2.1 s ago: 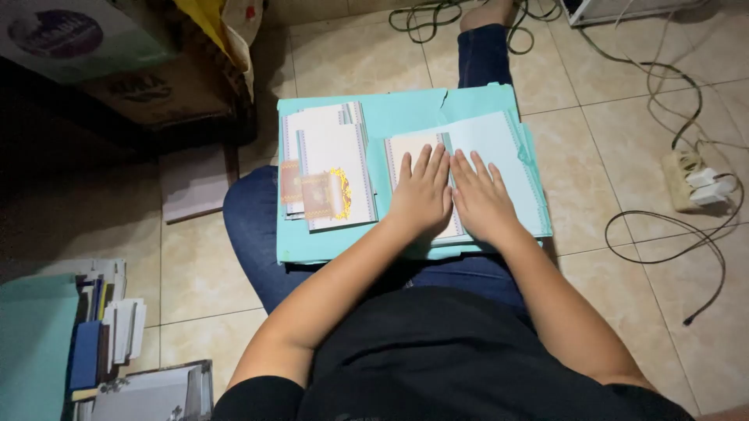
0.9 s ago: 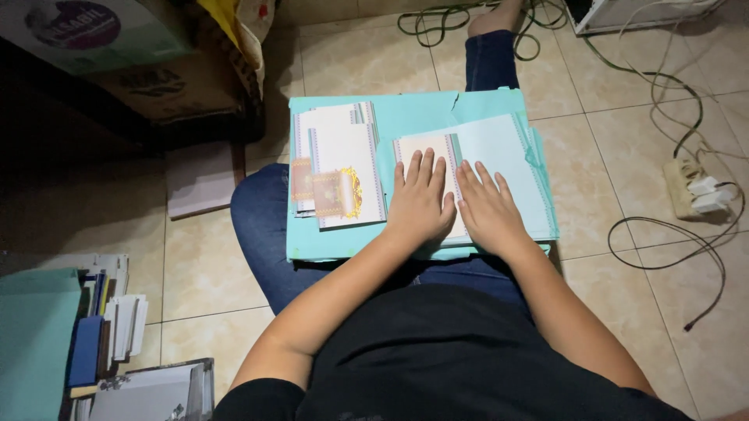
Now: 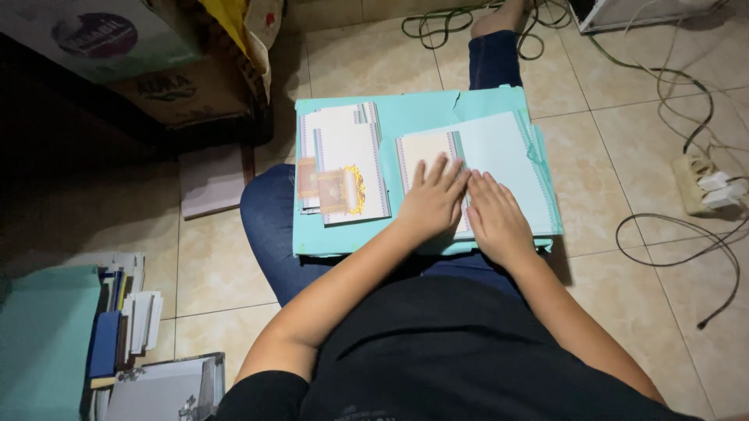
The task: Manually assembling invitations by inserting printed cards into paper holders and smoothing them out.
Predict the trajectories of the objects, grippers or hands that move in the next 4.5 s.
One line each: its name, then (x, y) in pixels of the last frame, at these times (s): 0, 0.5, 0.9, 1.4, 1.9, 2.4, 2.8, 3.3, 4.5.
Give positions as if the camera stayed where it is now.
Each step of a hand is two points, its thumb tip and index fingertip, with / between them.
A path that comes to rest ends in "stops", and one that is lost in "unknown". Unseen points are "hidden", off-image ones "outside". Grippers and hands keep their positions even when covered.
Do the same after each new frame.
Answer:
cream and teal invitation with gold emblem: (435, 185) (417, 190) (417, 168) (344, 154) stops
cream and teal invitation with red band: (494, 167) (494, 167) (494, 167) (494, 167) (476, 167) (493, 156) (495, 146) (477, 160) (483, 164)
left hand: (460, 201)/(468, 169) (457, 250)/(447, 228) (398, 202)/(414, 156) (328, 174)/(324, 153) (465, 199)/(462, 163) (472, 209)/(490, 180) (437, 152)/(442, 130) (461, 185)/(470, 152) (459, 157)/(447, 124)
right hand: (468, 206)/(470, 180) (488, 180)/(478, 179) (478, 189)/(476, 178) (481, 187)/(481, 177) (508, 186)/(519, 171) (529, 188)/(549, 164) (485, 196)/(482, 180) (487, 191)/(475, 165) (479, 158)/(474, 132)

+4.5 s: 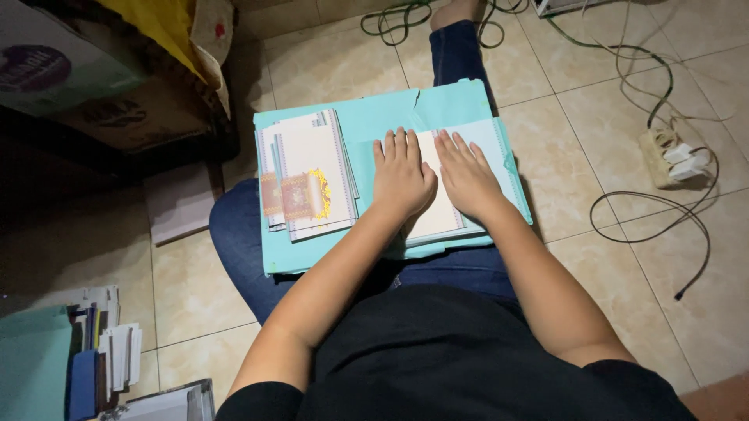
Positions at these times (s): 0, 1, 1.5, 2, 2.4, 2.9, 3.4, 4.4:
right hand: (445, 165)/(437, 139) (446, 197)/(444, 167) (448, 197)/(445, 168) (444, 163)/(439, 137) (442, 166)/(441, 139) (442, 165)/(442, 138) (452, 175)/(442, 151) (437, 159)/(434, 130)

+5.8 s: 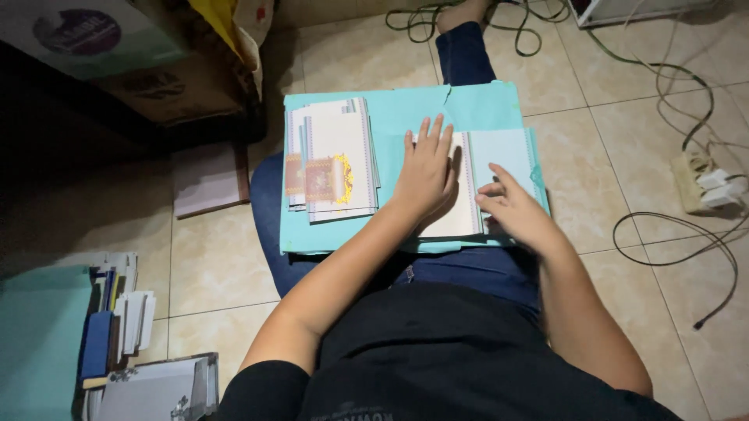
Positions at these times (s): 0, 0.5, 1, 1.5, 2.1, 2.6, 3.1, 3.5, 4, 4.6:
cream and teal invitation with red band: (447, 184) (498, 148) (429, 186) stops
left hand: (449, 162)/(452, 125) (447, 160)/(453, 141) (452, 172)/(447, 141) (439, 174)/(435, 147) (438, 179)/(434, 149) (439, 180)/(435, 150) (438, 177)/(437, 150) (438, 179)/(436, 151) (439, 179)/(437, 153) (435, 174)/(436, 159)
right hand: (476, 202)/(493, 168) (517, 174)/(590, 124) (460, 211)/(462, 177) (462, 201)/(448, 173) (456, 180)/(440, 149) (463, 198)/(446, 167) (465, 204)/(449, 175) (458, 172)/(440, 144) (461, 196)/(446, 169) (464, 210)/(453, 183)

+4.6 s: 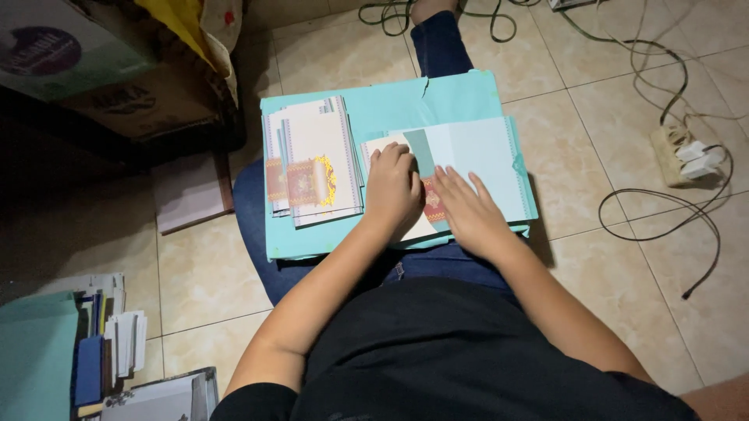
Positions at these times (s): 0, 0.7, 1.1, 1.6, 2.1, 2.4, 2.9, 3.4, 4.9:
cream and teal invitation with red band: (407, 187) (412, 185) (411, 185) (422, 182) (412, 184) stops
left hand: (414, 171)/(414, 155) (425, 169)/(429, 163) (427, 169)/(434, 166) (441, 179)/(443, 181) (428, 169)/(425, 140) (421, 173)/(419, 146) stops
right hand: (445, 205)/(432, 178) (454, 207)/(459, 156) (454, 196)/(456, 192) (467, 202)/(454, 160) (438, 205)/(439, 168) (444, 200)/(435, 177) (441, 213)/(434, 183) (433, 181)/(426, 153) (431, 179)/(423, 148)

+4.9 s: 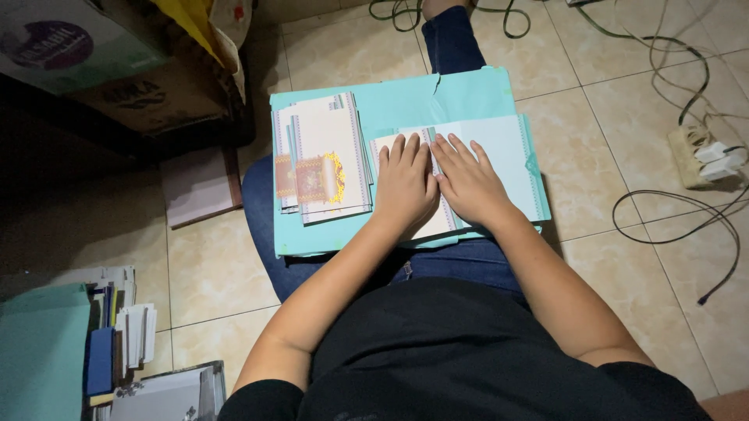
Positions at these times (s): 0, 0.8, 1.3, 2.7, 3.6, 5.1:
left hand: (430, 174)/(426, 144) (428, 174)/(425, 143) (428, 173)/(425, 143) (438, 176)/(445, 144) (426, 173)/(422, 140) (436, 148)/(437, 121)
right hand: (440, 176)/(433, 145) (438, 177)/(432, 145) (438, 177)/(432, 146) (451, 214)/(441, 183) (449, 210)/(442, 179) (451, 213)/(449, 179)

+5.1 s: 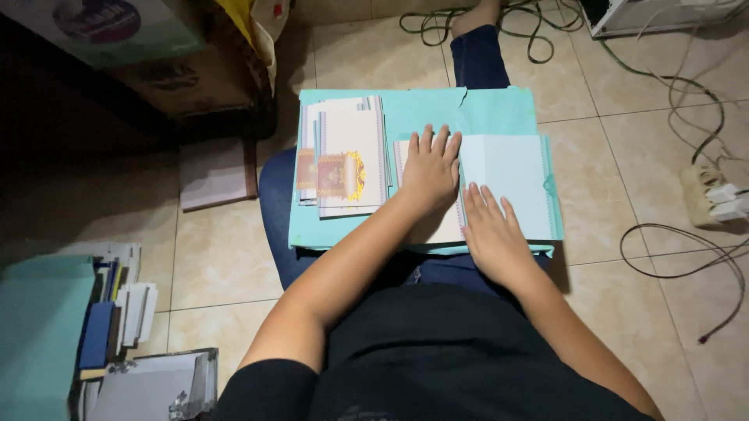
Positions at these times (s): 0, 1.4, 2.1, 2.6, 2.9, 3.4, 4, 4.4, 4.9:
left hand: (455, 160)/(456, 134) (460, 205)/(472, 188) (460, 204)/(467, 195) (458, 193)/(466, 181) (458, 195)/(469, 186) (440, 193)/(443, 194) (434, 181)/(437, 144) (434, 182)/(437, 146) (452, 188)/(450, 190)
right hand: (466, 226)/(466, 192) (483, 193)/(476, 183) (485, 212)/(478, 202) (467, 207)/(458, 186) (467, 214)/(464, 189) (443, 241)/(462, 190) (467, 218)/(455, 205) (439, 242)/(461, 188) (485, 220)/(484, 182)

